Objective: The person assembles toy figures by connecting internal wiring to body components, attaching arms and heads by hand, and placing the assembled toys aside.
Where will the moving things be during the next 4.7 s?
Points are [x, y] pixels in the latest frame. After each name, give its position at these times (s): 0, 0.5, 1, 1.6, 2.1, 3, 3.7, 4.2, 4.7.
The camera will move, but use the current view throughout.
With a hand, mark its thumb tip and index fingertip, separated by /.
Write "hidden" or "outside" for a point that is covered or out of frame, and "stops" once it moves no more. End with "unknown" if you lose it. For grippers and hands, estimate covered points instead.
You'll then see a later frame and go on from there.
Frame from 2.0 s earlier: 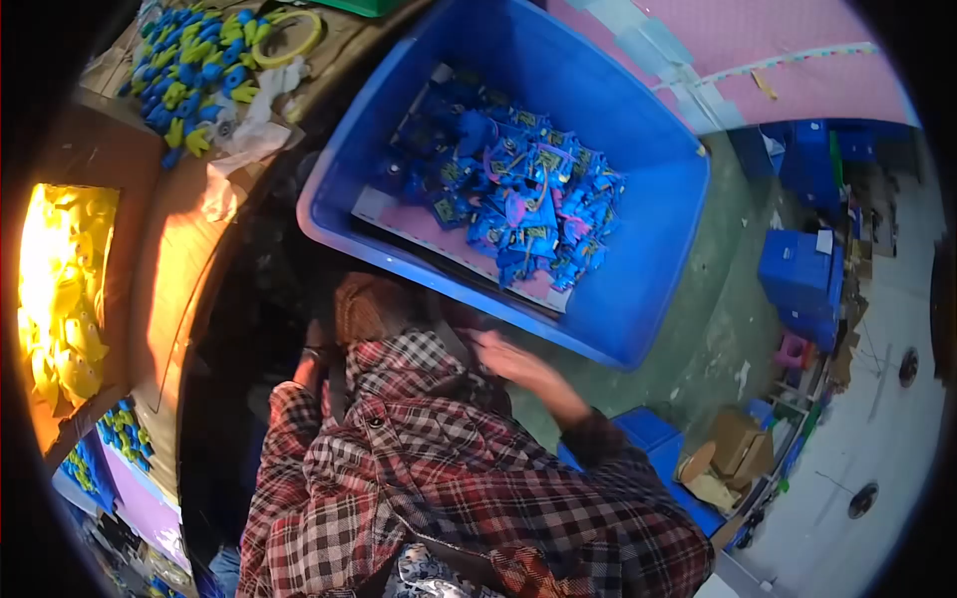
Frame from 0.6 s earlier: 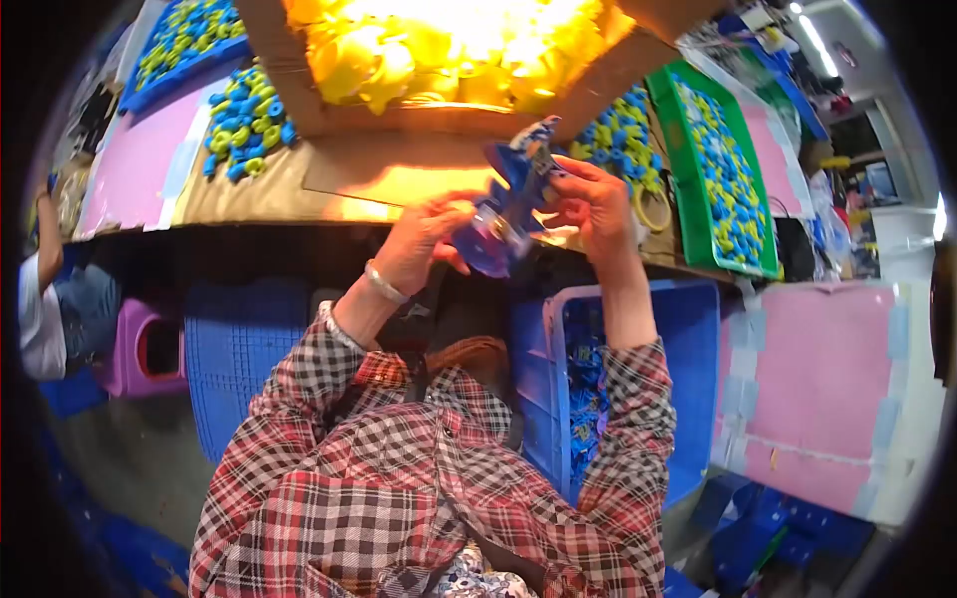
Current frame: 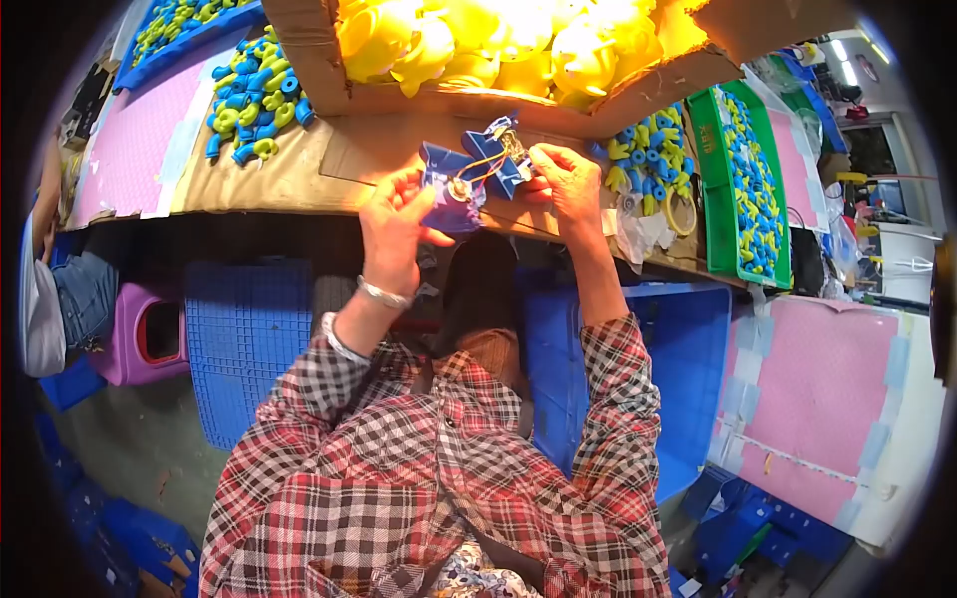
blue wired toy body shell: [476, 173] [451, 168] [444, 168] [447, 168] [460, 170] [458, 172] [461, 170] [450, 165] [442, 171]
cardboard box of yellow toy heads: [501, 36] [501, 36] [501, 36] [501, 36] [501, 36] [501, 36] [501, 36] [501, 36] outside
left hand: [433, 188]/[429, 172] [429, 146]/[401, 117] [456, 207]/[464, 135] [465, 209]/[465, 136] [466, 173]/[467, 161] [460, 172]/[455, 168] [462, 168]/[458, 165] [462, 170]/[451, 165] [373, 60]/[283, 27]
right hand: [533, 150]/[528, 151] [516, 181]/[527, 174] [477, 198]/[481, 187] [498, 225]/[503, 221] [497, 155]/[502, 150] [465, 163]/[469, 150] [475, 159]/[486, 154] [484, 183]/[482, 165] [595, 100]/[643, 88]

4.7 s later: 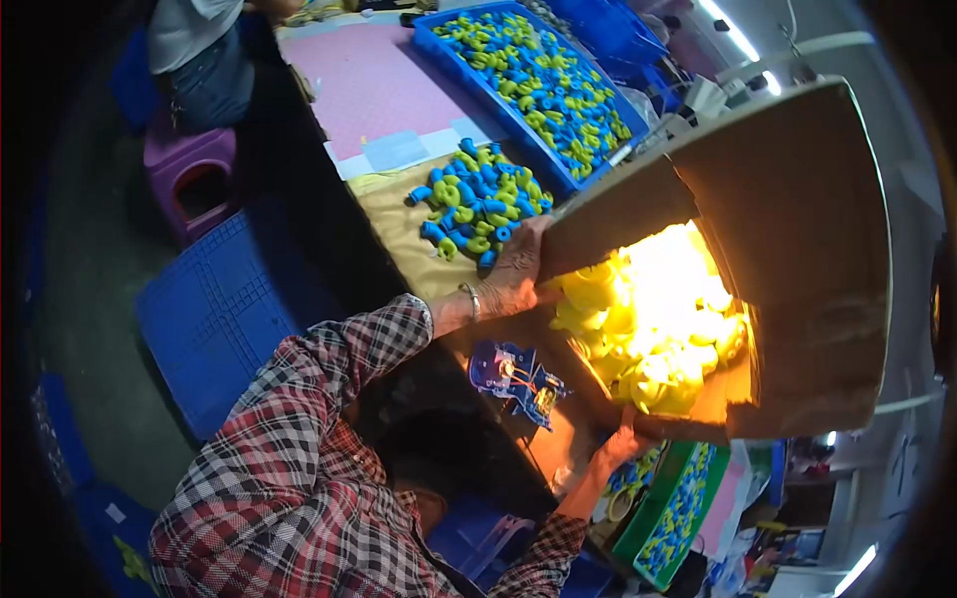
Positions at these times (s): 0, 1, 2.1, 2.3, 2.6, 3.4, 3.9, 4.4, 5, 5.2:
blue wired toy body shell: [514, 380] [514, 380] [533, 388] [542, 392] [526, 389] [532, 402] [525, 391] [533, 394] stops
cardboard box of yellow toy heads: [688, 292] [663, 325] [639, 356] stops
blue toy arm with open yellow-green hand: hidden hidden [605, 435] [605, 435] [607, 414] [564, 354] [565, 361] stops
blue toy arm with curled yellow-green hand: hidden hidden hidden hidden hidden hidden hidden [433, 221] [424, 236] [463, 295]
crumpled white tissue: [568, 481] [568, 481] [568, 481] [568, 481] [568, 481] hidden hidden [577, 485] [594, 529] [522, 560]
left hand: [562, 289]/[557, 215] [549, 287]/[568, 231] [519, 417]/[579, 402] [547, 406]/[587, 369] [538, 344]/[548, 327] [558, 353]/[555, 345] [528, 311]/[526, 286] [443, 238]/[417, 221] [418, 230]/[424, 212] [463, 281]/[470, 266]
right hand: [630, 407]/[661, 416] [622, 411]/[662, 429] [597, 444]/[602, 457] [611, 467]/[616, 469] [615, 424]/[616, 416] [564, 349]/[554, 366] [562, 337]/[564, 362] [592, 483]/[618, 499] [607, 532]/[609, 535] [524, 578]/[532, 574]

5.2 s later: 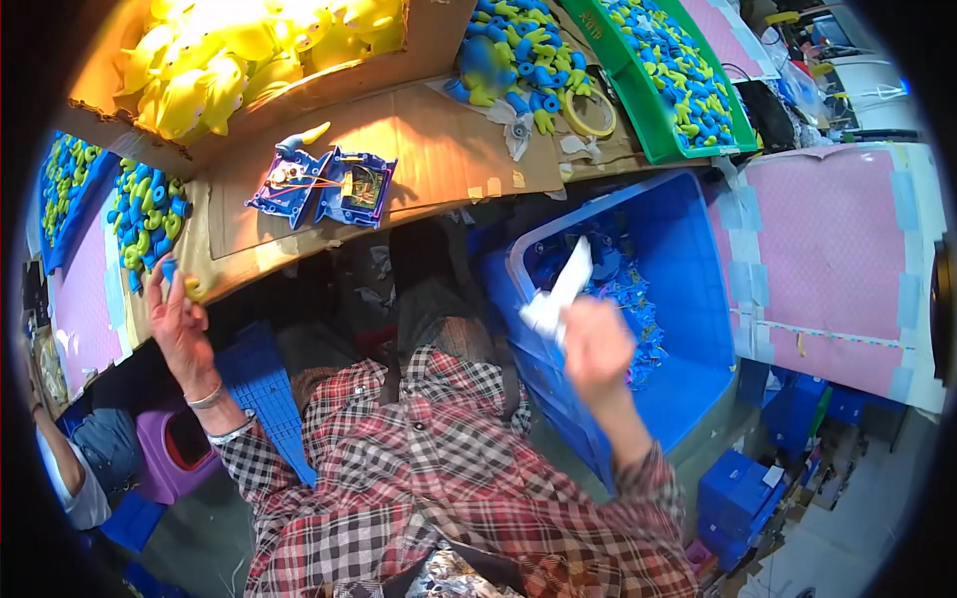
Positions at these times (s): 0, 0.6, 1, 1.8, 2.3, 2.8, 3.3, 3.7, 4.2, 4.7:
blue wired toy body shell: [323, 188] [315, 190] [305, 193] [314, 193] [306, 195] [306, 195] [277, 172] [305, 188] stops
blue toy arm with open yellow-green hand: [302, 139] [302, 139] [302, 139] [302, 139] [302, 139] [302, 139] [302, 139] [286, 136] [276, 142] [273, 142]
blue toy arm with curled yellow-green hand: [179, 280] [258, 247] [255, 237] [257, 233] [253, 227] [253, 227] [255, 231] [256, 233] [277, 236] [277, 238]
yellow-green three-eyed toy head: hidden hidden hidden hidden hidden outside [204, 217] [204, 192] [234, 189] [237, 189]
left hand: [170, 275]/[166, 258] [248, 219]/[264, 222] [248, 210]/[261, 222] [259, 204]/[255, 193] [232, 203]/[233, 202] [215, 198]/[199, 192] [188, 204]/[209, 168] [201, 182]/[191, 168] [243, 181]/[227, 169] [242, 176]/[236, 157]
right hand: [571, 321]/[569, 313] [365, 168]/[361, 131] [306, 184]/[312, 161] [294, 122]/[302, 103] outside outside [265, 238]/[231, 228] [287, 235]/[287, 150] [306, 224]/[292, 149] [302, 228]/[290, 150]

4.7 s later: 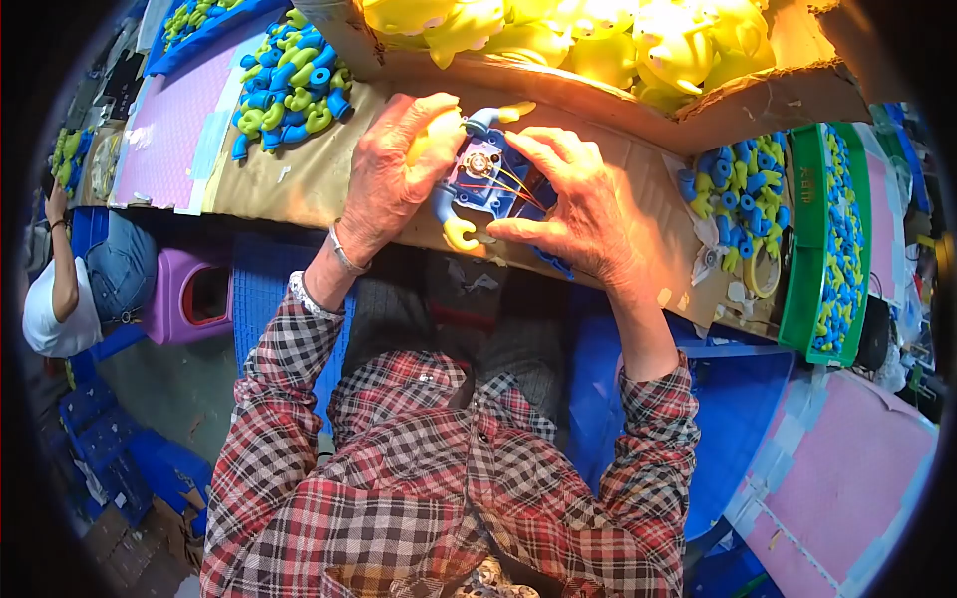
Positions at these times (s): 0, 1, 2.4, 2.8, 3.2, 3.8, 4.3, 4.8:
blue wired toy body shell: [498, 182] [543, 184] [551, 178] [515, 170] [506, 179] [509, 186] [493, 190] [516, 172]
blue toy arm with curled yellow-green hand: [452, 221] [475, 239] [475, 239] [458, 232] [458, 227] [460, 233] [467, 234] [477, 230]
yellow-green three-eyed toy head: [437, 141] [417, 152] [403, 147] [415, 148] [418, 148] [420, 147] [432, 149] [440, 151]
left hand: [452, 132]/[452, 104] [499, 190]/[512, 180] [485, 191]/[492, 143] [426, 187]/[411, 98] [403, 163]/[416, 102] [433, 167]/[420, 109] [469, 168]/[432, 107] [474, 167]/[438, 115]
right hand: [490, 234]/[517, 139] [574, 242]/[600, 159] [499, 226]/[559, 118] [476, 218]/[481, 108] [477, 217]/[457, 121] [469, 219]/[459, 121] [439, 94]/[447, 87] [489, 101]/[516, 85]

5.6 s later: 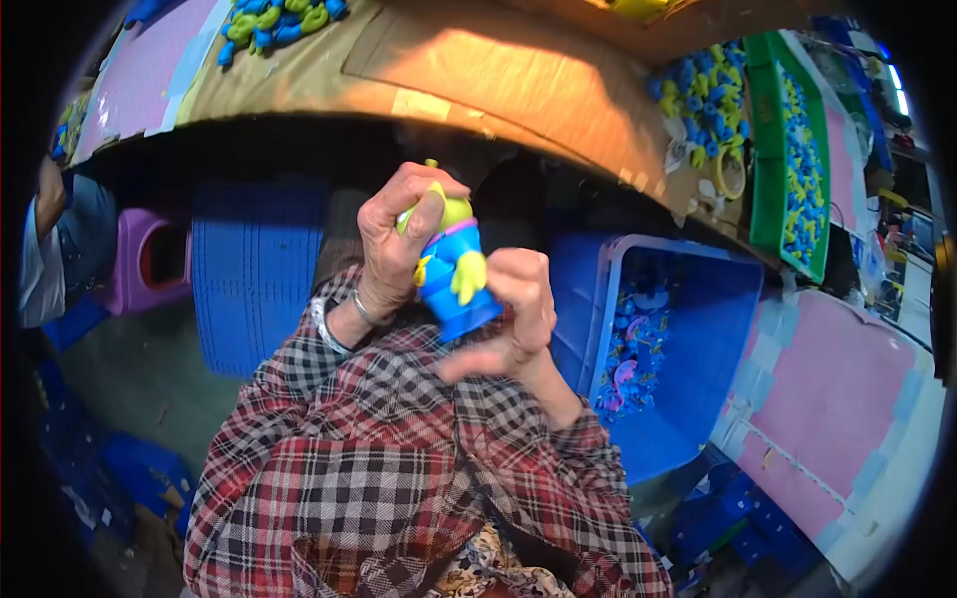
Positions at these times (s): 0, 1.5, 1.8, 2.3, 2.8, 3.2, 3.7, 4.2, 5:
blue wired toy body shell: [458, 278] [431, 299] [439, 290] [372, 232] [358, 306] [403, 341] [412, 368] [441, 338] [428, 240]
blue toy arm with open yellow-green hand: [467, 266] [474, 256] [499, 252] [480, 191] [433, 301] [438, 349] [455, 375] [464, 328] [494, 198]
yellow-green three-eyed toy head: [435, 209] [450, 225] [459, 208] [360, 151] [357, 229] [431, 291] [433, 316] [465, 290] [419, 174]
left hand: [441, 197]/[457, 194] [439, 174]/[486, 172] [458, 162]/[484, 158] [373, 117]/[433, 122] [348, 156]/[422, 166] [449, 228]/[473, 250] [475, 240]/[478, 245] [460, 248]/[490, 248] [394, 147]/[441, 140]
right hand: [427, 369]/[486, 274] [525, 172]/[509, 132] [546, 176]/[519, 131] [522, 191]/[526, 137] [515, 212]/[487, 181] [521, 228]/[518, 196] [523, 262]/[501, 210] [539, 250]/[530, 208] [417, 259]/[482, 170]

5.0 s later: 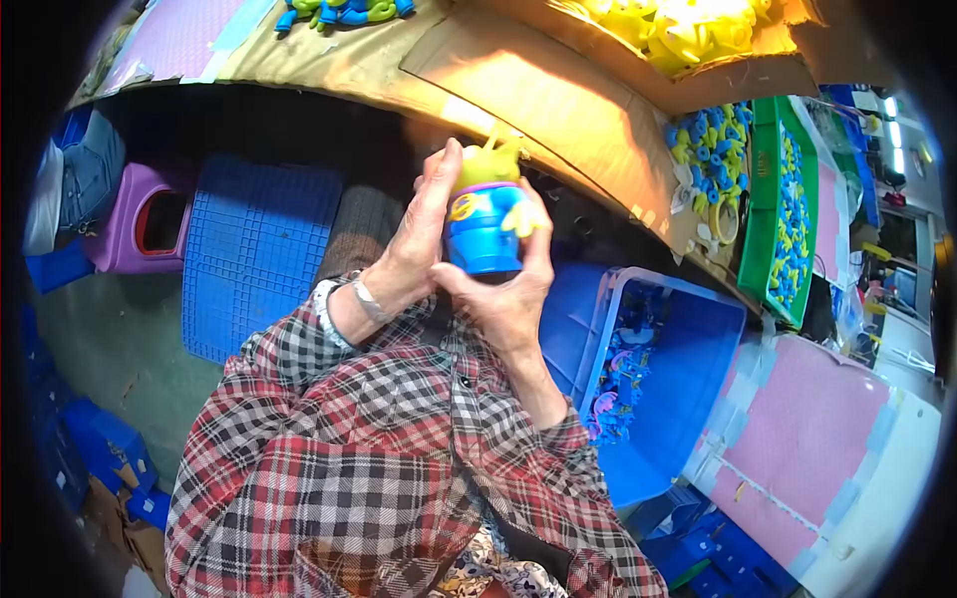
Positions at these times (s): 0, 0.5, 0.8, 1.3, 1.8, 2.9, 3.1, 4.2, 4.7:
blue wired toy body shell: [484, 230] [529, 216] [469, 192] [213, 34] [142, 50] [152, 21] stops
blue toy arm with open yellow-green hand: [520, 212] [534, 184] [543, 163] hidden hidden hidden hidden hidden hidden
blue toy arm with curled yellow-green hand: hidden [502, 229] [419, 188] hidden hidden hidden hidden hidden hidden
yellow-green three-eyed toy head: [487, 166] [523, 148] [465, 127] [170, 11] [154, 12] hidden hidden hidden hidden
blue wired toy body shell: hidden hidden hidden hidden hidden hidden [613, 391] [673, 361] [625, 125]
left hand: [435, 146]/[475, 150] [447, 167]/[479, 161] [484, 208]/[450, 136] [203, 22]/[190, 29] unknown
right hand: [443, 259]/[520, 182] [569, 233]/[523, 173] [492, 231]/[488, 173] [364, 179]/[383, 134] [493, 231]/[502, 214] [645, 356]/[645, 353] [611, 384]/[619, 384] [669, 379]/[690, 369] [623, 145]/[673, 125]

